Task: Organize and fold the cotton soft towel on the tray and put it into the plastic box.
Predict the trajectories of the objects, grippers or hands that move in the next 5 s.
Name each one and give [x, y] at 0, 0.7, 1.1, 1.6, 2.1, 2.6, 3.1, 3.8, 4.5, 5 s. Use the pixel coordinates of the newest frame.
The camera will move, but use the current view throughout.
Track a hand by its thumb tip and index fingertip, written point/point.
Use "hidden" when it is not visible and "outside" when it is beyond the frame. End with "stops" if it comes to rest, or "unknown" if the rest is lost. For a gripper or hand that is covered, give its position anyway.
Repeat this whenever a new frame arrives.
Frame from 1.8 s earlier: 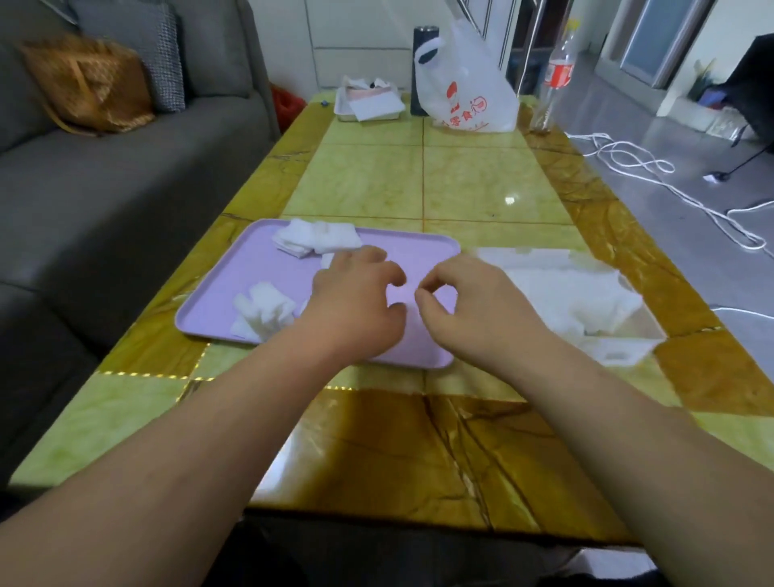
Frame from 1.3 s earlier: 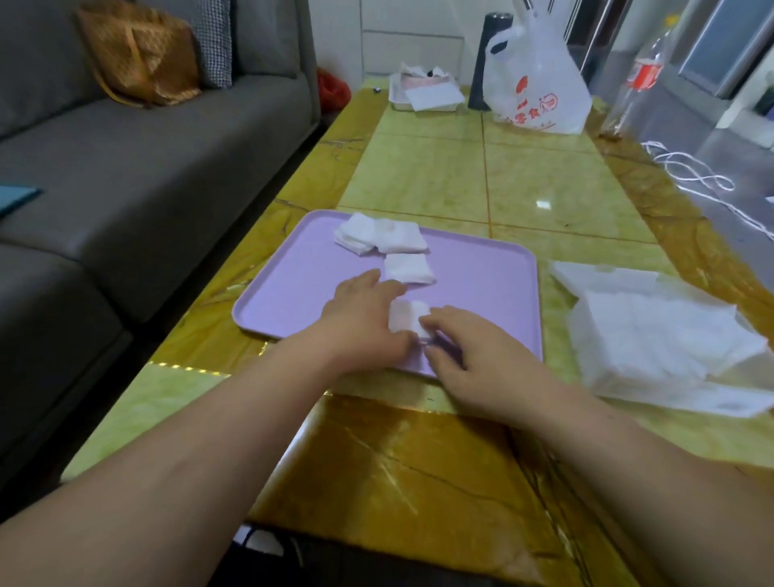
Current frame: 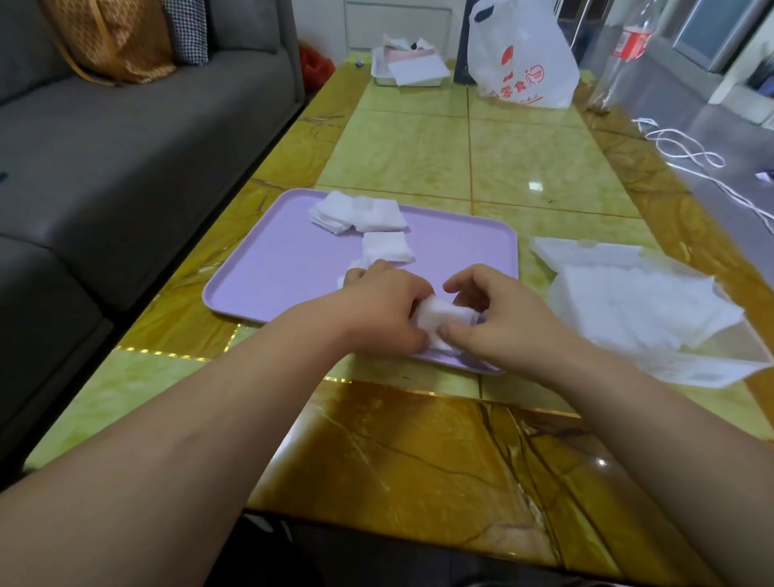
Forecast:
white folded cotton towel stack: [443, 321] [450, 298] [437, 299] [453, 294] [450, 294] [449, 294] [458, 287] [444, 292] [441, 299] [442, 293]
white cotton towel piece: hidden hidden hidden hidden [387, 301] [399, 287] [405, 266] [429, 293] hidden hidden
left hand: [427, 328]/[429, 316] [439, 320]/[440, 309] [439, 300]/[431, 308] [430, 273]/[431, 289] [393, 253]/[393, 241] [385, 268]/[388, 266] [389, 243]/[401, 227] [424, 267]/[437, 250] [442, 319]/[433, 301] [430, 301]/[431, 300]
right hand: [444, 326]/[444, 290] [462, 311]/[441, 263] [455, 310]/[440, 262] [460, 305]/[446, 276] [470, 294]/[448, 282] [467, 290]/[451, 284] [474, 284]/[461, 275] [451, 279]/[442, 278] [442, 276]/[446, 256] [425, 309]/[437, 254]

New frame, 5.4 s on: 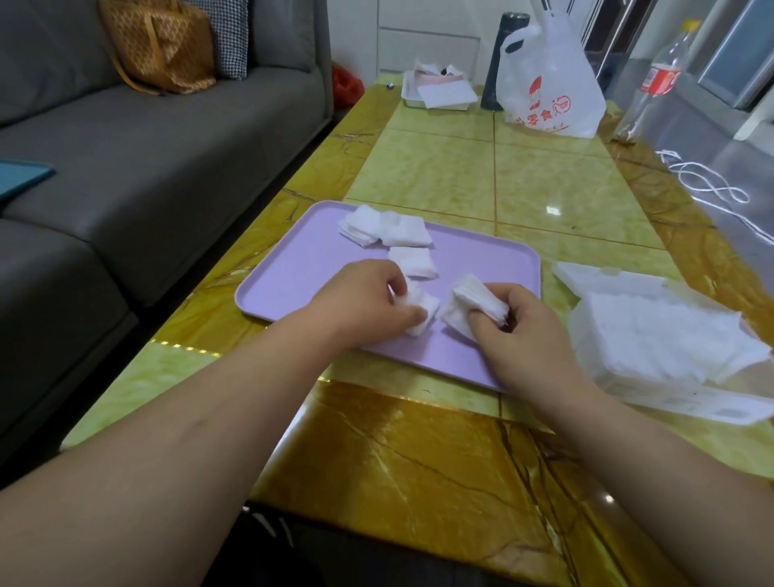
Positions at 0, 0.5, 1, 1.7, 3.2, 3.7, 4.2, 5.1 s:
white cotton towel piece: [418, 307] [427, 312] [437, 327] [427, 304] hidden hidden hidden hidden
white cotton towel piece: hidden hidden [430, 284] [430, 284] [430, 284] [431, 294] [429, 298] [461, 330]
left hand: [420, 307]/[405, 292] [433, 306]/[420, 282] [425, 323]/[420, 319] [420, 296]/[417, 305] [462, 340]/[454, 317] [421, 284]/[412, 265] [432, 311]/[415, 295] [452, 325]/[460, 307]
right hand: [477, 311]/[474, 295] [476, 310]/[476, 298] [484, 303]/[485, 293] [487, 300]/[490, 287] [454, 343]/[461, 275] [487, 314]/[486, 282] [487, 311]/[491, 288] [483, 332]/[474, 298]

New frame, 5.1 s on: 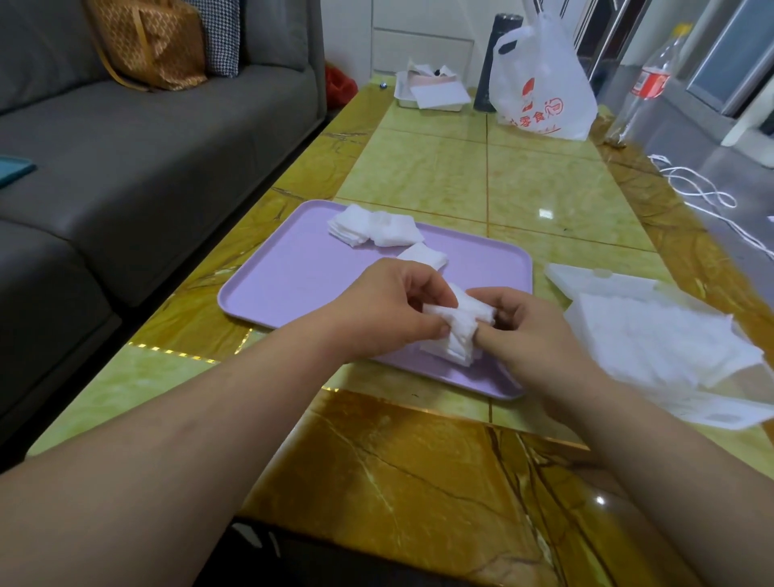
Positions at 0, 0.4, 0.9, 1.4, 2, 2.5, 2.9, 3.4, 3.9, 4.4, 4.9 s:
white folded cotton towel stack: [469, 315] [457, 323] [461, 320] [456, 322] [464, 311] [478, 307] [482, 301] [466, 310] [460, 313] [459, 319] [532, 288]
white cotton towel piece: [450, 333] [457, 313] [448, 339] hidden hidden hidden hidden hidden hidden hidden hidden
white folded cotton towel square: [423, 255] [423, 255] [423, 255] [423, 255] [423, 255] [430, 265] [450, 305] [451, 328] hidden hidden hidden
left hand: [441, 328]/[450, 309] [449, 311]/[444, 302] [446, 336]/[441, 319] [447, 345]/[438, 302] [434, 311]/[439, 287] [438, 304]/[428, 273] [441, 312]/[444, 277] [445, 326]/[438, 316] [448, 324]/[431, 300] [455, 346]/[449, 327] [533, 307]/[531, 284]
right hand: [474, 334]/[464, 300] [454, 345]/[454, 288] [466, 349]/[462, 285] [472, 349]/[453, 299] [467, 330]/[466, 280] [479, 318]/[488, 277] [471, 325]/[487, 279] [464, 322]/[471, 288] [443, 347]/[460, 296] [456, 355]/[452, 281] [546, 306]/[540, 268]

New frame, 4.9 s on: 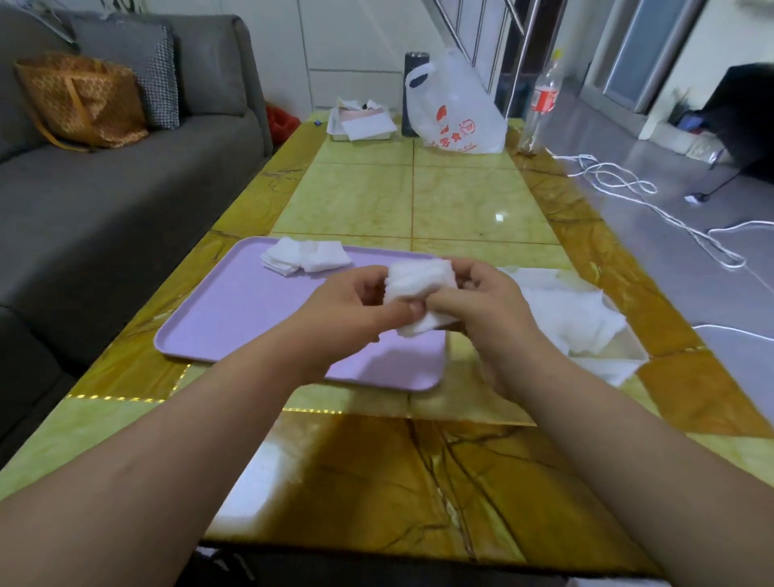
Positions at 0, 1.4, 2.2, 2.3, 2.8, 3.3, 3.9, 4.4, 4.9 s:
white folded cotton towel stack: [420, 290] [576, 327] hidden hidden hidden hidden hidden hidden hidden
white folded cotton towel stack: [324, 255] [324, 255] [324, 255] [324, 255] [324, 255] [345, 288] [365, 347] [368, 342] [371, 333]
loose white cotton towel pile: [282, 255] [282, 255] [282, 255] [282, 255] [292, 253] [306, 275] [298, 294] stops
left hand: [420, 307]/[420, 288] [545, 347]/[562, 337] [502, 329]/[518, 318] [458, 325]/[471, 310] [300, 279]/[294, 237] [317, 302]/[333, 270] [350, 339]/[330, 358] [361, 345]/[348, 320] [360, 350]/[361, 324]
right hand: [429, 304]/[427, 273] [568, 323]/[622, 341] [557, 289]/[558, 303] [498, 297]/[493, 304] [331, 290]/[339, 255] [355, 311]/[344, 294] [385, 346]/[376, 342] [375, 347]/[383, 302] [391, 338]/[368, 297]

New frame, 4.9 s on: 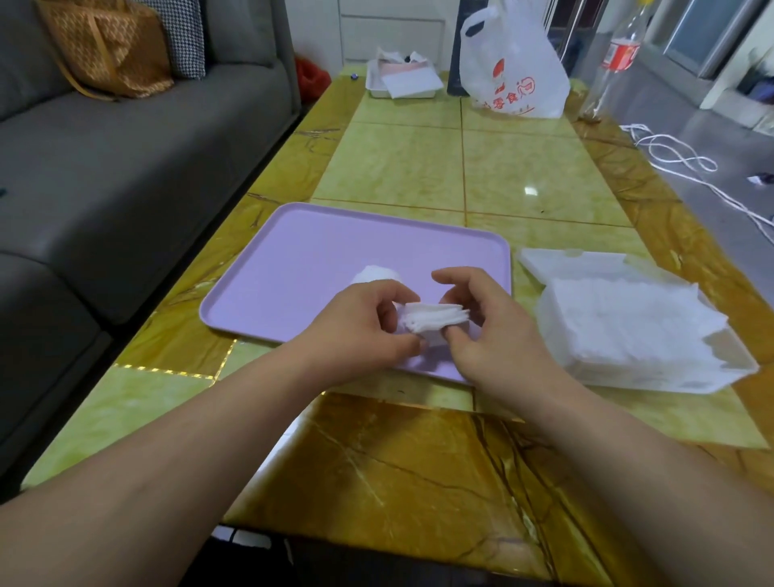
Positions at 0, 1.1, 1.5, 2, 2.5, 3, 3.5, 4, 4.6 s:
white folded cotton towel stack: [433, 320] [442, 317] [440, 325] [431, 322] [428, 319] [436, 314] [449, 311] [450, 312] [457, 315]
loose white cotton towel pile: [376, 275] [376, 275] [376, 275] [376, 275] [376, 275] [388, 300] [389, 319] [386, 318] [410, 320]
left hand: [422, 338]/[423, 310] [401, 270]/[408, 294] [433, 326]/[422, 337] [428, 322]/[400, 331] [418, 327]/[416, 304] [389, 298]/[402, 283] [397, 306]/[385, 292] [382, 288]/[387, 277] [413, 322]/[419, 279]
right hand: [455, 327]/[435, 280] [451, 325]/[436, 287] [450, 335]/[441, 304] [446, 319]/[432, 293] [453, 330]/[430, 307] [444, 321]/[427, 295] [453, 316]/[443, 294] [454, 312]/[451, 284] [445, 316]/[453, 292]

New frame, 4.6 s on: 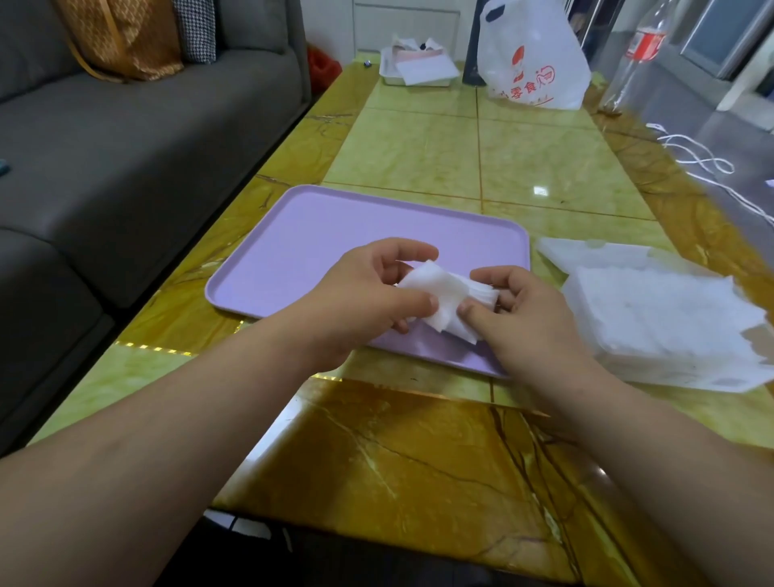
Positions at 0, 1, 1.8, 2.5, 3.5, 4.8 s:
white folded cotton towel stack: [475, 303] [461, 301] [469, 300] [472, 296] [466, 296] [463, 290]
loose white cotton towel pile: [435, 297] [449, 323] [404, 284] [456, 313] [451, 323] [441, 320]
left hand: [430, 307]/[437, 262] [435, 311]/[422, 293] [405, 301]/[398, 276] [438, 317]/[436, 316] [428, 309]/[429, 297] [430, 340]/[441, 316]
right hand: [463, 302]/[472, 277] [449, 309]/[456, 276] [475, 303]/[473, 273] [480, 317]/[470, 288] [457, 316]/[459, 276] [464, 317]/[463, 285]

